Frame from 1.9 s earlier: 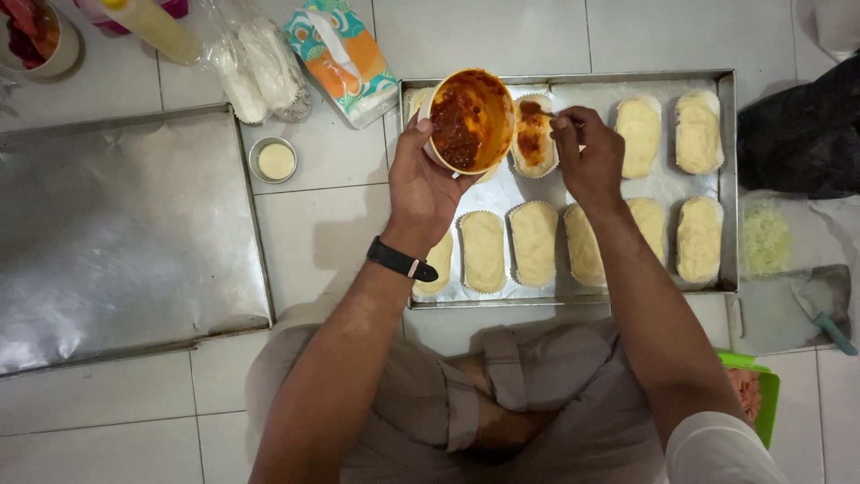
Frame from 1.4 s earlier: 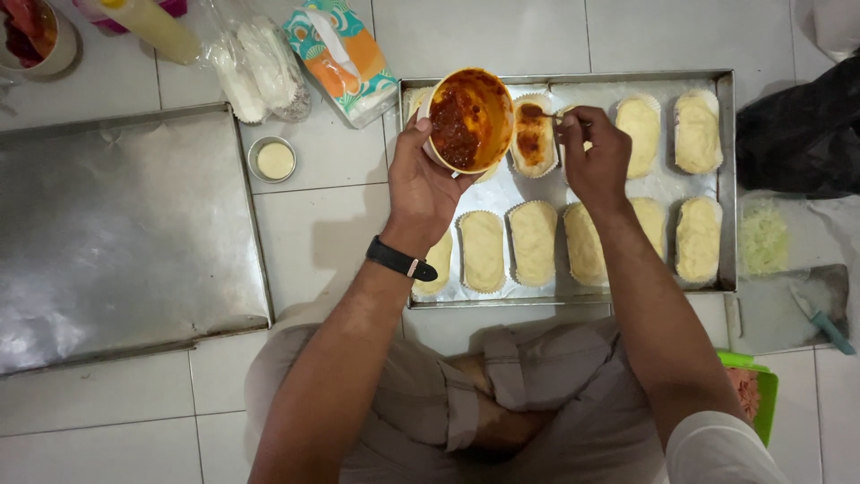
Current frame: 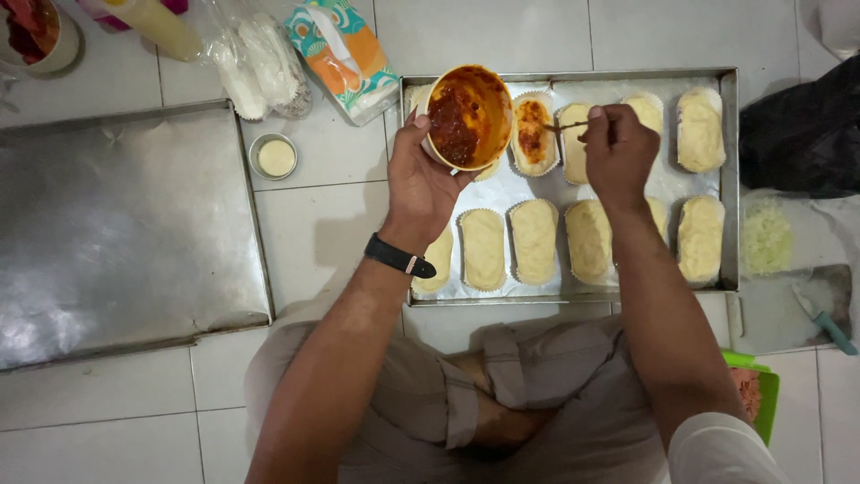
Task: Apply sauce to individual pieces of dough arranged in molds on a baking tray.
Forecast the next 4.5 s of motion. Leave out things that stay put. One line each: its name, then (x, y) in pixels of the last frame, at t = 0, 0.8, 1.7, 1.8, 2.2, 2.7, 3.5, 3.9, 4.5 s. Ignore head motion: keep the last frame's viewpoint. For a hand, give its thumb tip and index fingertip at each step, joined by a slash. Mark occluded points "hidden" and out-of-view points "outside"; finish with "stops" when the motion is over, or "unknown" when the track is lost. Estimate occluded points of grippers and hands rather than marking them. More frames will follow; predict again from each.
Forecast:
paper bowl of red sauce: (468, 118) (463, 118) (445, 107) stops
metal spoon: (571, 125) (576, 137) (524, 139) (526, 138) (515, 144) (516, 144) (530, 122) (533, 129) (509, 162)
left hand: (420, 119)/(444, 99) (417, 117)/(444, 100) (396, 111)/(428, 86) stops
right hand: (593, 110)/(593, 117) (608, 121)/(596, 126) (549, 121)/(543, 126) (551, 120)/(546, 123) (544, 125)/(539, 131) (545, 123)/(540, 126) (561, 112)/(556, 115) (556, 127)/(550, 121) (524, 169)/(518, 161)

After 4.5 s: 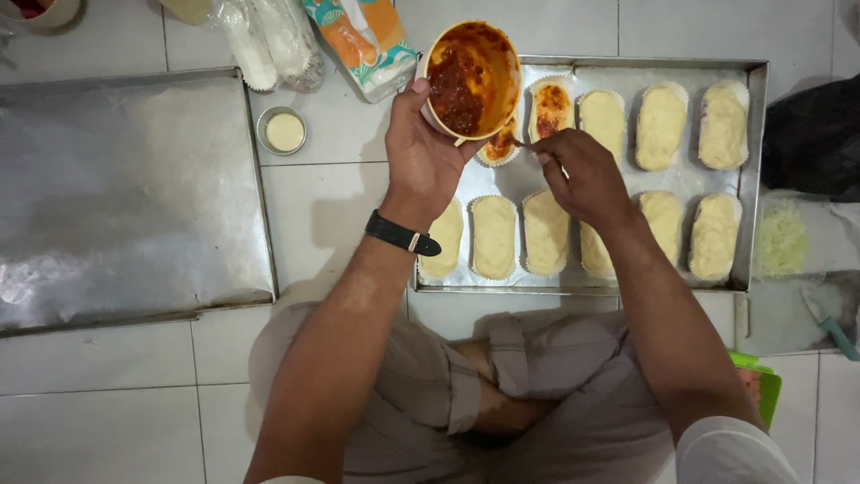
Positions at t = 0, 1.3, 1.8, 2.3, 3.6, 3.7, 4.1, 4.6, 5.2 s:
paper bowl of red sauce: (470, 81) (434, 54) (446, 55) (452, 85) (417, 70) (416, 72) (416, 73) (408, 68) (407, 65)
metal spoon: (529, 148) (523, 138) (554, 135) (623, 125) (545, 105) (541, 106) (537, 109) (541, 109) (551, 116)
left hand: (418, 84)/(453, 62) (372, 68)/(414, 36) (389, 65)/(431, 28) (406, 87)/(437, 53) (354, 89)/(397, 47) (353, 87)/(399, 45) (356, 88)/(398, 48) (347, 86)/(390, 48) (347, 81)/(385, 43)
right hand: (544, 157)/(539, 148) (537, 165)/(528, 154) (572, 153)/(566, 144) (667, 149)/(651, 136) (570, 99)/(561, 95) (567, 102)/(556, 98) (562, 108)/(552, 103) (572, 104)/(563, 103) (581, 109)/(571, 106)

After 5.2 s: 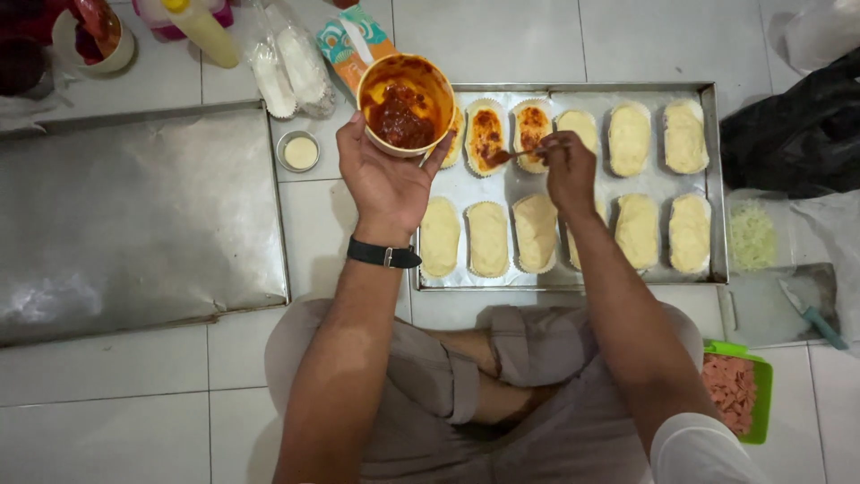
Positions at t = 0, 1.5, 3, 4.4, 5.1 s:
paper bowl of red sauce: (406, 105) (462, 122) (367, 89) stops
metal spoon: (527, 152) (526, 146) (499, 125) (499, 87) (490, 70)
left hand: (355, 117)/(386, 89) (423, 118)/(439, 86) (314, 109)/(351, 79) stops
right hand: (552, 145)/(544, 143) (586, 144)/(572, 135) (522, 105)/(517, 110) (523, 55)/(516, 63) (510, 38)/(503, 45)

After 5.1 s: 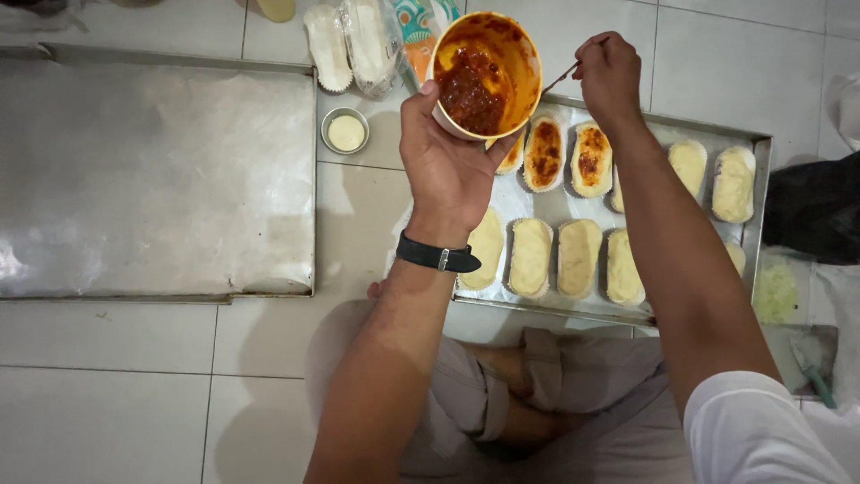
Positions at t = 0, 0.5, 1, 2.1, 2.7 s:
metal spoon: (560, 77) (590, 165) (502, 177) (565, 117) hidden
left hand: (426, 90)/(462, 64) (423, 94)/(461, 67) (415, 99)/(450, 68) stops
right hand: (590, 48)/(580, 54) (619, 97)/(603, 124) (512, 189)/(525, 188) (569, 98)/(577, 104) (535, 140)/(526, 126)

